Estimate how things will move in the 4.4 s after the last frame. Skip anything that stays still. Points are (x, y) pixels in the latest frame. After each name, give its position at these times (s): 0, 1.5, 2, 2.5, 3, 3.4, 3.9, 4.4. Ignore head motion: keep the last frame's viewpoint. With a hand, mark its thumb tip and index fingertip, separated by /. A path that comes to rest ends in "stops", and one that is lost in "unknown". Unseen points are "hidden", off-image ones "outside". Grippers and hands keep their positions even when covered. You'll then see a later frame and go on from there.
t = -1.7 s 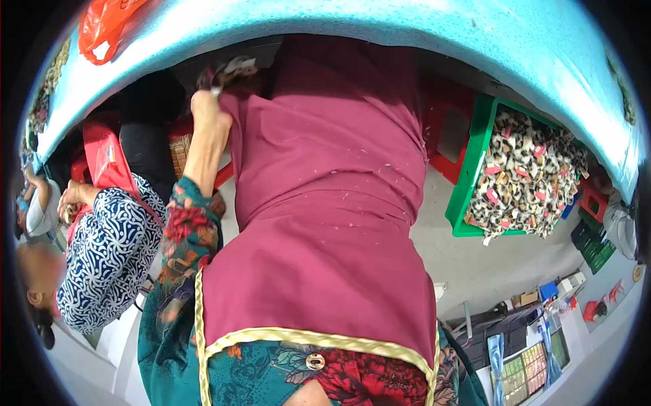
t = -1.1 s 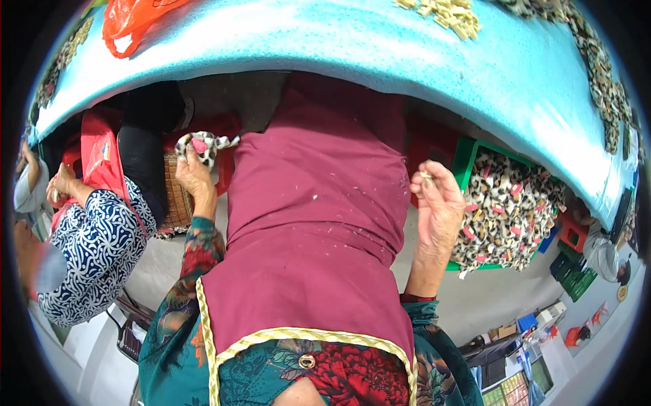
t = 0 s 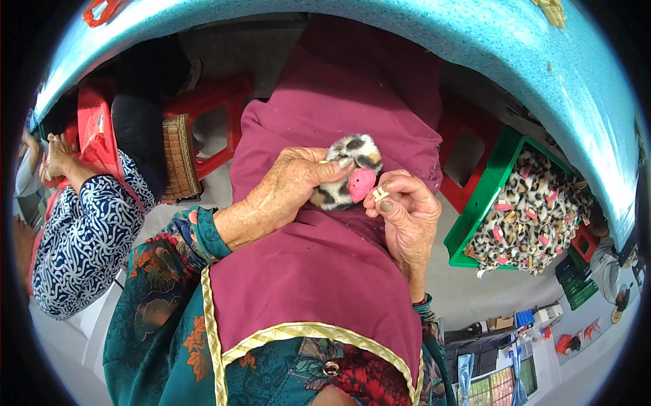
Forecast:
leopard-print plush toy with pink mouth: (349, 173) (371, 171) (371, 169) (384, 162) (386, 183) (341, 251) (309, 274) (307, 270)
small cream plastic teeth piece: (379, 194) (387, 191) (385, 188) (390, 186) hidden hidden hidden hidden
left hand: (347, 162)/(355, 170) (371, 176)/(374, 180) (373, 176)/(377, 176) (389, 195)/(381, 166) (379, 213)/(381, 185) (325, 236)/(331, 220) (300, 266)/(300, 255) (303, 263)/(304, 249)
right hand: (379, 203)/(385, 187) (393, 190)/(403, 180) (390, 187)/(401, 177) (394, 191)/(398, 181) (416, 191)/(418, 174) (341, 252)/(346, 221) (331, 281)/(328, 278) (333, 278)/(331, 281)

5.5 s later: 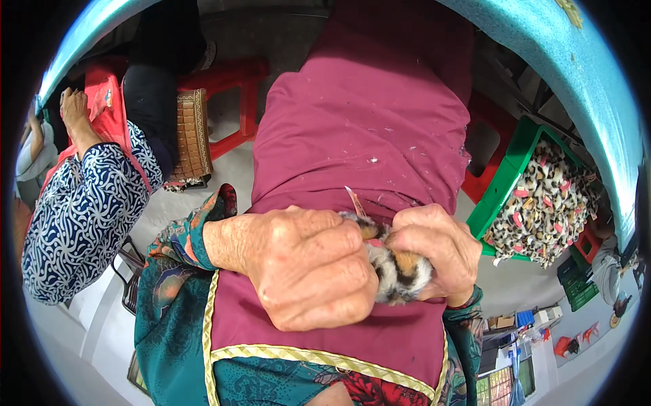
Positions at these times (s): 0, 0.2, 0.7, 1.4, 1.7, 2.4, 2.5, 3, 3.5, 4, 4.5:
leopard-print plush toy with pink mouth: (390, 264) (396, 262) (392, 228) (389, 256) (402, 255) (412, 215) (412, 215) (404, 220) (416, 180) (411, 180) (433, 200)
left hand: (345, 279)/(360, 265) (353, 281)/(372, 272) (363, 270)/(382, 255) (348, 251)/(361, 257) (354, 268)/(370, 270) (373, 236)/(381, 253) (373, 236)/(385, 250) (378, 237)/(385, 255) (383, 232)/(402, 223) (411, 188)/(391, 170) (416, 220)/(417, 166)
right hand: (383, 254)/(395, 237) (387, 256)/(401, 241) (399, 220)/(407, 201) (389, 254)/(404, 249) (396, 257)/(418, 247) (411, 226)/(441, 237) (411, 230)/(444, 236) (398, 230)/(428, 214) (393, 200)/(424, 171) (387, 196)/(422, 183) (390, 216)/(443, 207)

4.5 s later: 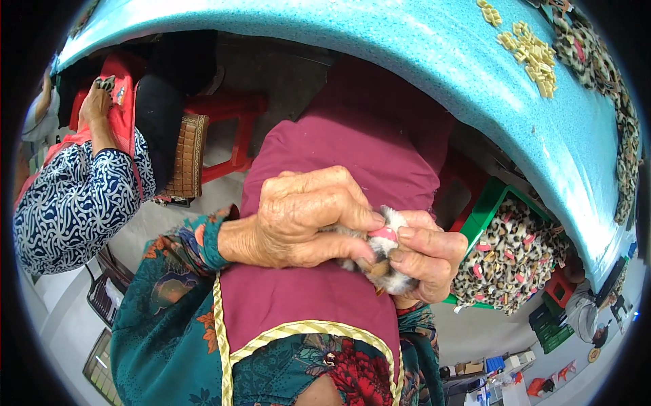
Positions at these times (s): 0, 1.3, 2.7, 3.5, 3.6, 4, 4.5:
leopard-print plush toy with pink mouth: (384, 250) (365, 304) (373, 269) (386, 258) (388, 257) (398, 257) (382, 232)
left hand: (369, 264)/(373, 223) (356, 307)/(362, 283) (361, 297)/(352, 252) (355, 252)/(372, 241) (354, 248)/(378, 241) (378, 255)/(383, 239) (382, 238)/(378, 217)
right hand: (350, 260)/(390, 256) (356, 303)/(390, 297) (356, 271)/(384, 265) (357, 263)/(395, 252) (357, 257)/(395, 249) (369, 252)/(407, 246) (340, 236)/(381, 229)

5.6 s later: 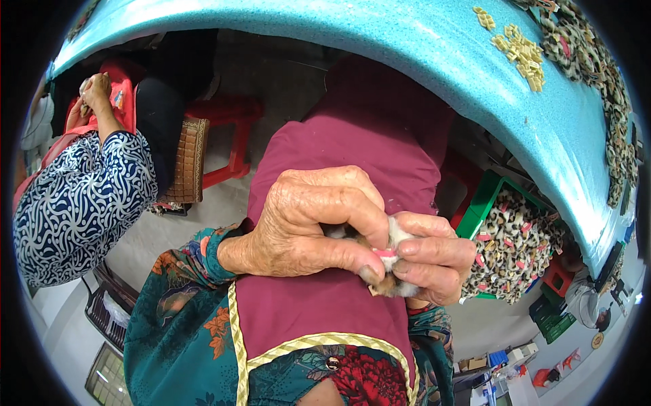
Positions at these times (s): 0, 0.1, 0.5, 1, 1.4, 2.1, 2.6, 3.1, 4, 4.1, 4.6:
leopard-print plush toy with pink mouth: (389, 259) (385, 269) (386, 271) (384, 268) (384, 272) (389, 219) (352, 204) (332, 192) (324, 264) (325, 267) (325, 274)
left hand: (376, 282)/(375, 243) (369, 297)/(372, 256) (381, 304)/(376, 261) (378, 298)/(376, 255) (371, 308)/(368, 243) (384, 251)/(387, 191) (334, 189)/(347, 175) (318, 187)/(327, 177) (312, 255)/(316, 243) (313, 257)/(315, 245) (312, 263)/(315, 251)
right hand: (362, 268)/(395, 260) (358, 285)/(394, 273) (370, 302)/(410, 280) (362, 293)/(395, 254) (361, 299)/(400, 264) (390, 201)/(406, 194) (370, 201)/(365, 179) (331, 197)/(347, 191) (345, 271)/(350, 247) (351, 260)/(354, 234) (342, 271)/(338, 258)

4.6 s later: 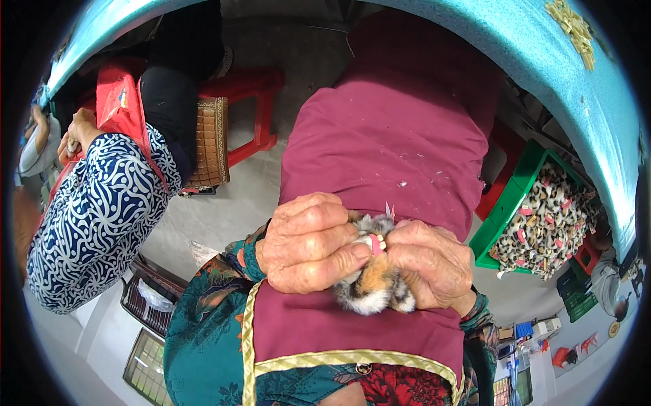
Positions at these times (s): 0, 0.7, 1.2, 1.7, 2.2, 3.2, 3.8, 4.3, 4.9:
leopard-print plush toy with pink mouth: (374, 269) (365, 269) (382, 167) (394, 169) (423, 168) (559, 228) hidden hidden hidden
small cream plastic teeth piece: (374, 244) hidden hidden (400, 172) (432, 175) (563, 235) hidden hidden hidden
left hand: (358, 254)/(364, 246) (363, 269)/(374, 239) (375, 173)/(378, 157) (400, 172)/(410, 163) (432, 164)/(435, 166) (438, 148)/(436, 152) (424, 130)/(423, 135) (421, 114)/(420, 118) (502, 161)/(507, 123)
right hand: (391, 262)/(389, 252) (387, 264)/(395, 259) (470, 167)/(444, 147) (415, 141)/(413, 135) (444, 178)/(446, 165) (564, 243)/(567, 238) (556, 212)/(558, 214) unknown

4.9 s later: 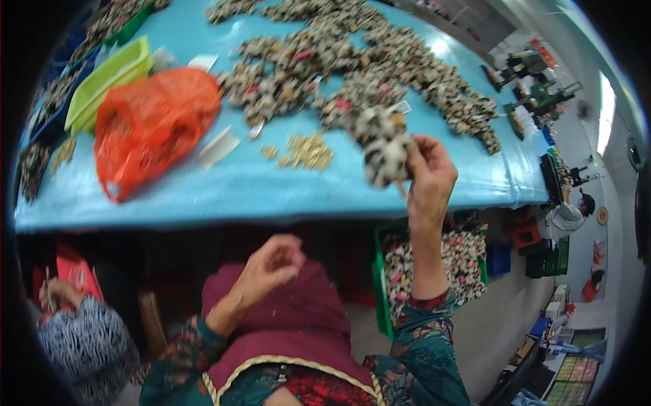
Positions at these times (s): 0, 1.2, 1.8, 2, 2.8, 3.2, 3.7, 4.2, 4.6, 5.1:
leopard-print plush toy with pink mouth: (381, 145) (269, 282) (268, 309) (266, 307) (263, 288) (266, 288) (258, 287) (265, 281) (265, 290) (264, 294)
left hand: (297, 271)/(298, 247) (261, 285)/(264, 269) (268, 308)/(273, 302) (262, 301)/(268, 296) (266, 299)/(260, 284) (274, 300)/(266, 286) (250, 286)/(255, 276) (246, 292)/(240, 289) (259, 296)/(256, 292) (255, 293)/(255, 292)
right hand: (408, 144)/(410, 139) (286, 280)/(284, 280) (271, 295)/(276, 292) (270, 296)/(279, 296) (274, 291)/(278, 288) (280, 282)/(278, 286) (288, 289)/(285, 287) (273, 283)/(271, 276) (263, 297)/(265, 293) (267, 283)/(263, 281)

